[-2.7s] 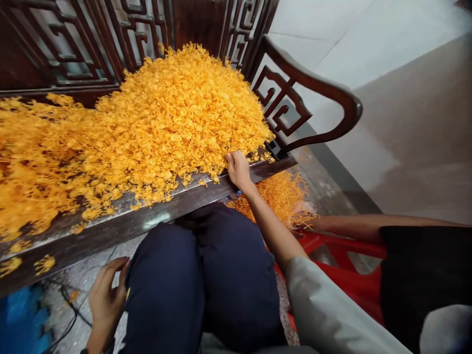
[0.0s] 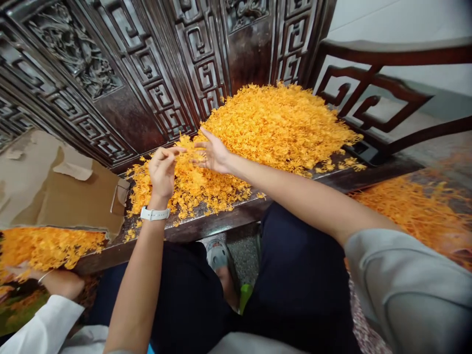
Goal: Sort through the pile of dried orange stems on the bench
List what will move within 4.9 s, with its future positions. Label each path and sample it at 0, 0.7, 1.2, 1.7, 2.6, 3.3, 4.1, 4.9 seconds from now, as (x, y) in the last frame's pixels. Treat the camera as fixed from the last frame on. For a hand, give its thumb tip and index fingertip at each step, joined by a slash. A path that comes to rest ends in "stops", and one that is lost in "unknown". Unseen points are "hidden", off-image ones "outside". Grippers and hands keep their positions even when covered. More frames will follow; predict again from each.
branched orange stem: hidden (194, 149) (160, 144) (191, 152) (167, 145) (177, 130) (201, 123) (201, 127)
left hand: (173, 156)/(172, 161) (199, 152)/(195, 153) (172, 152)/(169, 153) (188, 152)/(185, 155) (149, 146)/(151, 157) (166, 140)/(165, 143) (206, 162)/(196, 150) (190, 160)/(171, 141)
right hand: (199, 127)/(192, 146) (205, 157)/(204, 150) (213, 144)/(217, 137) (195, 151)/(200, 154) (196, 130)/(196, 136) (179, 140)/(188, 143) (200, 111)/(198, 133) (199, 121)/(204, 137)

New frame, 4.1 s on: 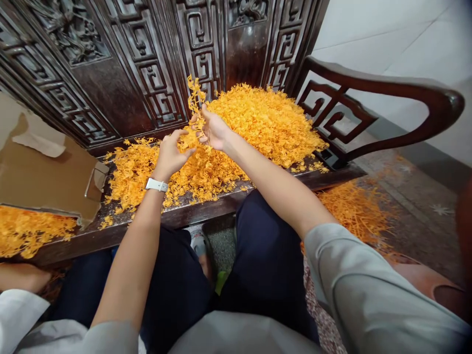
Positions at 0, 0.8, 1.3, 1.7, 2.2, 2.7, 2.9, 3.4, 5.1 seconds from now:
branched orange stem: (196, 110) (196, 114) (197, 109) (198, 111) (200, 109) (193, 101) (190, 116) (189, 123) (195, 129)
left hand: (197, 150)/(189, 137) (180, 147)/(162, 124) (180, 136)/(184, 135) (190, 139)/(184, 151) (198, 137)/(186, 152) (172, 124)/(173, 140) (171, 121)/(172, 138) (179, 128)/(173, 145) (187, 137)/(186, 147)
right hand: (196, 96)/(192, 120) (194, 108)/(197, 125) (190, 109)/(196, 123) (203, 100)/(210, 121) (215, 86)/(207, 109) unknown

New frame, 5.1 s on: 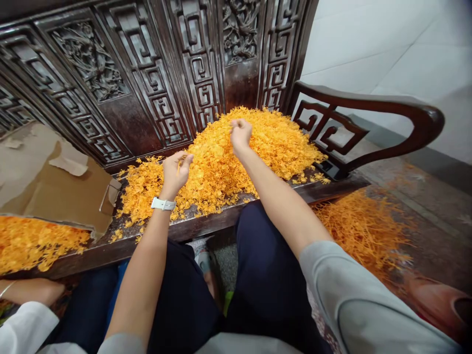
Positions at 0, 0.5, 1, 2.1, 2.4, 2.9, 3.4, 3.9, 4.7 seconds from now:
branched orange stem: (198, 149) (183, 147) (187, 147) (163, 152) (168, 149) (167, 151) (168, 159) (170, 144) hidden
left hand: (191, 156)/(190, 165) (174, 149)/(176, 158) (179, 154)/(180, 161) (152, 155)/(157, 162) (161, 152)/(165, 158) (158, 153)/(163, 159) (165, 159)/(168, 164) (167, 143)/(173, 156) unknown

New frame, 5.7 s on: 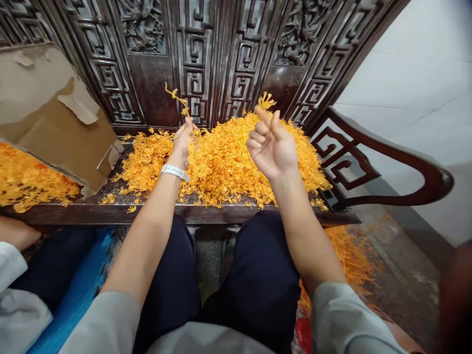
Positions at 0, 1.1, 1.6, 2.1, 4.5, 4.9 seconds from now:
branched orange stem: hidden (206, 107) (188, 116) (173, 113) (189, 114) (221, 110)
right hand: (271, 117)/(251, 136) (211, 142)/(215, 145) (213, 161)/(217, 169) (242, 143)/(260, 121) (278, 130)/(277, 131) (230, 140)/(237, 132)

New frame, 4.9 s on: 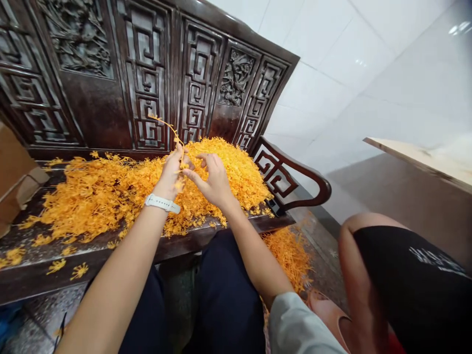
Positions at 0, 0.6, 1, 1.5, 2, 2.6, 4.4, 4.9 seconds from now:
branched orange stem: (176, 141) (187, 143) (164, 148) (142, 145) (151, 147) (146, 155) (127, 159) hidden
left hand: (181, 138)/(184, 153) (197, 152)/(193, 160) (179, 152)/(176, 156) (155, 137)/(153, 149) (162, 137)/(167, 150) (130, 148)/(128, 154) (117, 156)/(115, 162) unknown
right hand: (187, 170)/(194, 161) (193, 162)/(191, 166) (179, 175)/(178, 176) (218, 150)/(215, 152) (166, 185)/(169, 180) (187, 217)/(190, 219) (208, 167)/(205, 161) (145, 204)/(163, 211)

